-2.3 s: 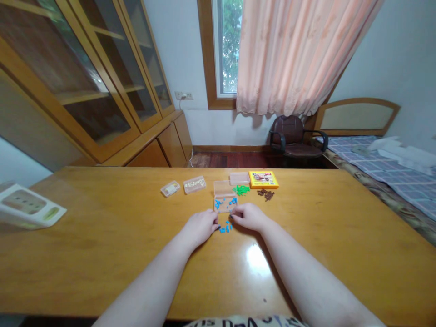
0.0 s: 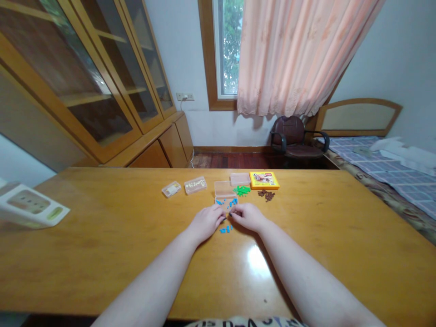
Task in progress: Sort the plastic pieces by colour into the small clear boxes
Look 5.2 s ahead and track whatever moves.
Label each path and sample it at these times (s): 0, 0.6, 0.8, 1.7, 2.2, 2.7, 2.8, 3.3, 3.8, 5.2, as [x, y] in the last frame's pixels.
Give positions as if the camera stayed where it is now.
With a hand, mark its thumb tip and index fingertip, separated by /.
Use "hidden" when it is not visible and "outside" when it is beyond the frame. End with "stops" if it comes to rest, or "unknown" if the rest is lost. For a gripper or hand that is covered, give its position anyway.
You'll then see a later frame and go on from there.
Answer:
left hand: [223, 217]/[223, 218] [222, 226]/[221, 223] [220, 229]/[220, 225] [215, 224]/[215, 223] [219, 215]/[218, 217] [219, 222]/[219, 222] [219, 225]/[219, 224] [219, 222]/[219, 224] [218, 219]/[219, 221] [210, 221]/[208, 223]
right hand: [233, 216]/[231, 217] [233, 227]/[229, 224] [233, 224]/[230, 225] [235, 216]/[234, 218] [234, 218]/[233, 219] [234, 217]/[235, 219] [234, 217]/[235, 219] [233, 216]/[237, 220] [234, 223]/[233, 222] [232, 220]/[232, 221]

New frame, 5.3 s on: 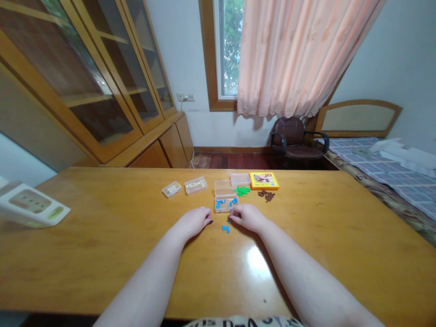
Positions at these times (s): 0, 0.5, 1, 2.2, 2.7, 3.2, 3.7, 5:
left hand: [210, 220]/[208, 222] [210, 219]/[207, 222] [209, 221]/[206, 224] [220, 219]/[222, 219] [223, 229]/[222, 227] [221, 225]/[221, 225] [221, 225]/[222, 225] [219, 216]/[223, 211]
right hand: [232, 219]/[232, 220] [232, 222]/[231, 221] [231, 221]/[231, 222] [231, 217]/[229, 218] [230, 230]/[230, 228] [230, 222]/[227, 223] [234, 208]/[231, 206] [230, 222]/[228, 220]

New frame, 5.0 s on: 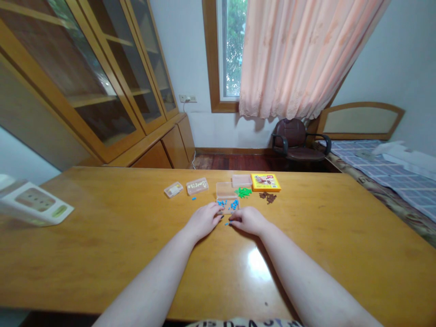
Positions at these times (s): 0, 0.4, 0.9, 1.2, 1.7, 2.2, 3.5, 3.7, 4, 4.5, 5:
small blue plastic piece: [194, 198] [194, 198] [194, 198] [194, 198] [194, 198] [194, 198] [194, 198] [195, 198] [195, 201] [206, 207] [207, 207]
small blue plastic piece: [227, 224] [227, 224] [227, 224] [227, 224] [227, 224] [227, 224] [227, 224] [227, 224] [226, 224] [228, 224] [235, 205]
left hand: [221, 217]/[224, 212] [221, 217]/[225, 213] [221, 217]/[225, 213] [221, 217]/[225, 213] [221, 217]/[225, 213] [225, 220]/[233, 219] [216, 208]/[220, 199] [198, 200]/[197, 196] [195, 203]/[194, 202] [206, 207]/[205, 208] [205, 207]/[204, 208]
right hand: [231, 223]/[230, 221] [232, 222]/[231, 222] [233, 222]/[230, 222] [233, 222]/[231, 223] [231, 223]/[230, 224] [229, 222]/[227, 223] [234, 208]/[231, 206] [233, 211]/[230, 210] [229, 225]/[226, 224] [230, 223]/[229, 225] [237, 206]/[235, 205]

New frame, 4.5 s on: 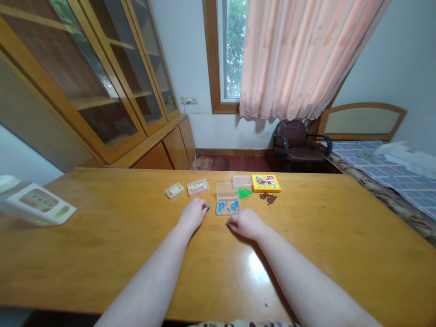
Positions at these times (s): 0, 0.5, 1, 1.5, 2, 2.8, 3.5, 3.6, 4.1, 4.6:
clear plastic box with blue pieces: [228, 202] [228, 202] [228, 202] [228, 202] [228, 204] [226, 201] [225, 201] [225, 201] [224, 198] [222, 189]
small blue plastic piece: [207, 208] [208, 208] [220, 205] hidden hidden hidden hidden hidden hidden hidden
small blue plastic piece: [228, 224] [236, 205] hidden hidden hidden hidden hidden hidden hidden hidden
left hand: [206, 208]/[206, 209] [206, 208]/[205, 209] [219, 209]/[218, 196] [223, 217]/[213, 187] [220, 214]/[219, 193] [223, 220]/[223, 205] [225, 222]/[224, 206] [225, 222]/[224, 206] [227, 218]/[226, 203] [228, 206]/[224, 192]
right hand: [231, 224]/[230, 226] [237, 207]/[235, 206] [238, 205]/[236, 203] [234, 211]/[242, 188] [235, 211]/[237, 191] [233, 212]/[230, 205] [232, 215]/[225, 208] [232, 215]/[225, 207] [234, 210]/[230, 202] [237, 206]/[234, 196]

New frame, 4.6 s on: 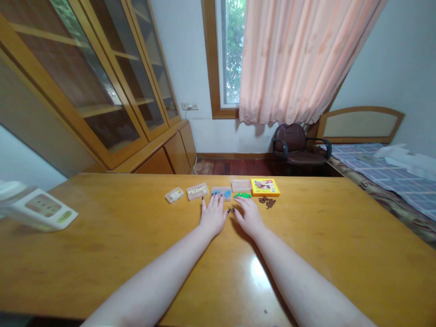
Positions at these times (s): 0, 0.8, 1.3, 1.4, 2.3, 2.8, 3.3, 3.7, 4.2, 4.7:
clear plastic box with blue pieces: [221, 193] [219, 185] stops
empty clear plastic box: [241, 185] [242, 184] [242, 193] [240, 194] [234, 199] [235, 198] [234, 195] [234, 195] [237, 199] [235, 200]
pile of green plastic pieces: [243, 195] [243, 195] [246, 203] [246, 206] [237, 211] [236, 210] [237, 212] stops
left hand: [227, 210]/[223, 197] [246, 195]/[245, 185] [247, 208]/[245, 193] [246, 210]/[244, 195] [229, 211]/[231, 198] [230, 210]/[232, 196] [230, 209]/[231, 195] [227, 211]/[231, 195] [228, 212]/[236, 198] [230, 207]/[227, 195]
right hand: [235, 210]/[233, 200] [260, 196]/[260, 190] [262, 196]/[257, 196] [262, 194]/[257, 197] [247, 207]/[244, 202] [242, 209]/[240, 205] [239, 204]/[236, 204] [238, 205]/[234, 203] [246, 197]/[245, 192] [240, 205]/[245, 193]

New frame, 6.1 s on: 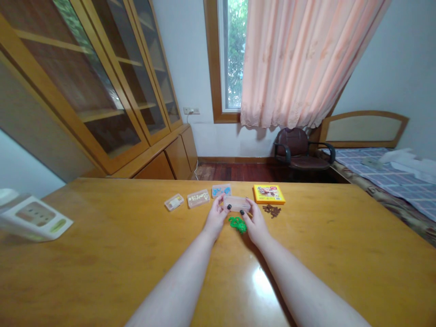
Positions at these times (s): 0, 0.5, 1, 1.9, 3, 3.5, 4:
empty clear plastic box: [236, 203] [239, 208] [238, 212] [235, 217] [235, 213] [235, 213] [239, 216]
left hand: [230, 205]/[225, 195] [232, 210]/[230, 198] [234, 212]/[231, 203] [235, 211]/[234, 202] [236, 213]/[232, 203] [237, 214]/[231, 204] [233, 212]/[228, 196]
right hand: [243, 212]/[246, 200] [241, 214]/[248, 200] [242, 217]/[247, 201] [237, 220]/[238, 207] [241, 218]/[242, 204] [242, 218]/[244, 203] [252, 205]/[249, 204]

